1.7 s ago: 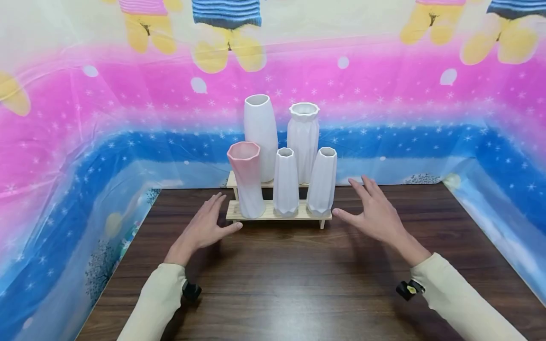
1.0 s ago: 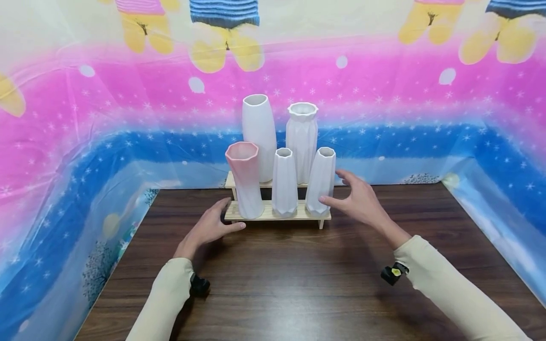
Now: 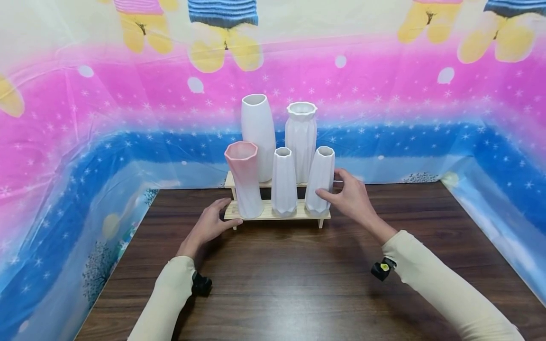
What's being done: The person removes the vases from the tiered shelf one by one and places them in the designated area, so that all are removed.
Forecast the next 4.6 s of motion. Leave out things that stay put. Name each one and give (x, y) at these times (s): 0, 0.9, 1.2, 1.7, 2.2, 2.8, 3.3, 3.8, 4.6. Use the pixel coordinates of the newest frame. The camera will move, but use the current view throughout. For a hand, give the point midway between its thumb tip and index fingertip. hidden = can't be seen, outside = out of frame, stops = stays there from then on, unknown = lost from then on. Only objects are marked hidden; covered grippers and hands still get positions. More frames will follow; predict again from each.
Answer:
slim white ribbed vase: (320, 182) (332, 181) (343, 179) (359, 176) (380, 172) (410, 165) (422, 165) (432, 170) (435, 175)
right hand: (315, 181) (326, 182) (337, 179) (353, 175) (373, 171) (400, 164) (411, 164) (420, 167) (425, 172)

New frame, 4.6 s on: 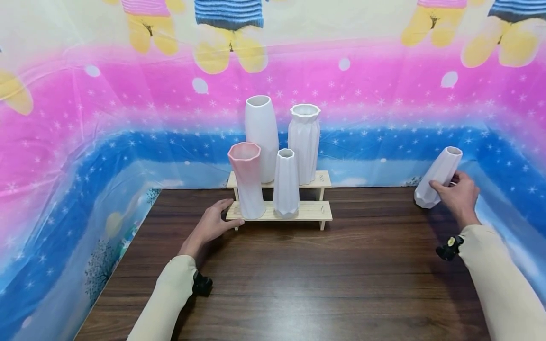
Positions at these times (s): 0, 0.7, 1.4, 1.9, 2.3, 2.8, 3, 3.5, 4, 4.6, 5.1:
right hand: (427, 175) (430, 175) (434, 181) (417, 178) (399, 175) (374, 172) (362, 172) (334, 172) (311, 176) (294, 177) (284, 179)

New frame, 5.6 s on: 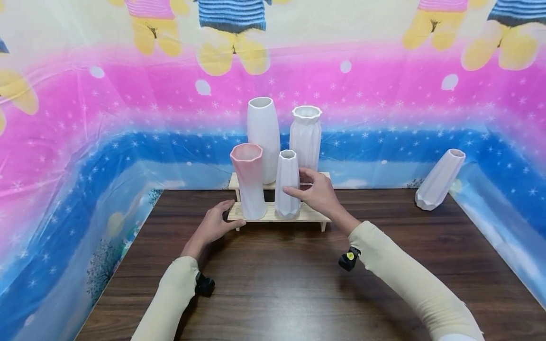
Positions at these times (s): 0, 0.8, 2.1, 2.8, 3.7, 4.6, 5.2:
slim white ribbed vase: (288, 185) (289, 185) (313, 183) (333, 183) (361, 180) (384, 177) (397, 175)
right hand: (282, 179) (282, 178) (306, 177) (328, 175) (354, 172) (377, 170) (388, 168)

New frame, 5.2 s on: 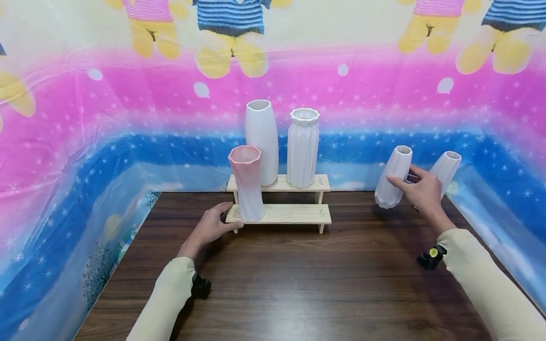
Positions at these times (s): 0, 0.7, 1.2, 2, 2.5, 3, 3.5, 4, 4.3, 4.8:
slim white ribbed vase: (394, 177) (403, 178) (405, 181) stops
right hand: (385, 170) (393, 170) (396, 173) (398, 175) (401, 174) (403, 177) (398, 178) (382, 178) (368, 178) (346, 174)

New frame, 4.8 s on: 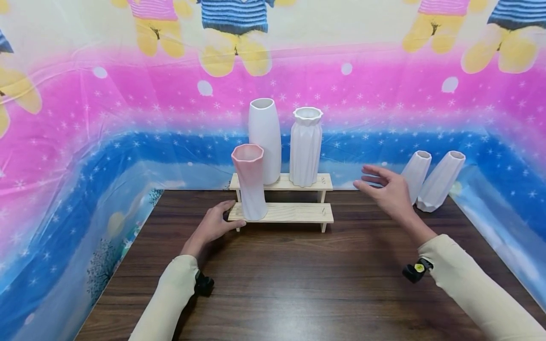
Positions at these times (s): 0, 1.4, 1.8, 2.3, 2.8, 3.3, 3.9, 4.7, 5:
right hand: (349, 174) (296, 175) (280, 177) (267, 179) (256, 178) (249, 179) stops

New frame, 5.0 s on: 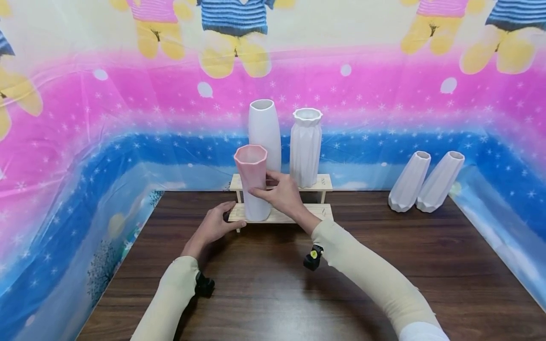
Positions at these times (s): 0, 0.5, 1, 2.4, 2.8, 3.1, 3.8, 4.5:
pink and white gradient vase: (254, 184) (263, 185) (277, 184) (325, 177) (337, 177) (346, 175) (363, 174) (373, 176)
right hand: (249, 181) (257, 181) (271, 181) (317, 174) (329, 173) (338, 172) (354, 171) (363, 173)

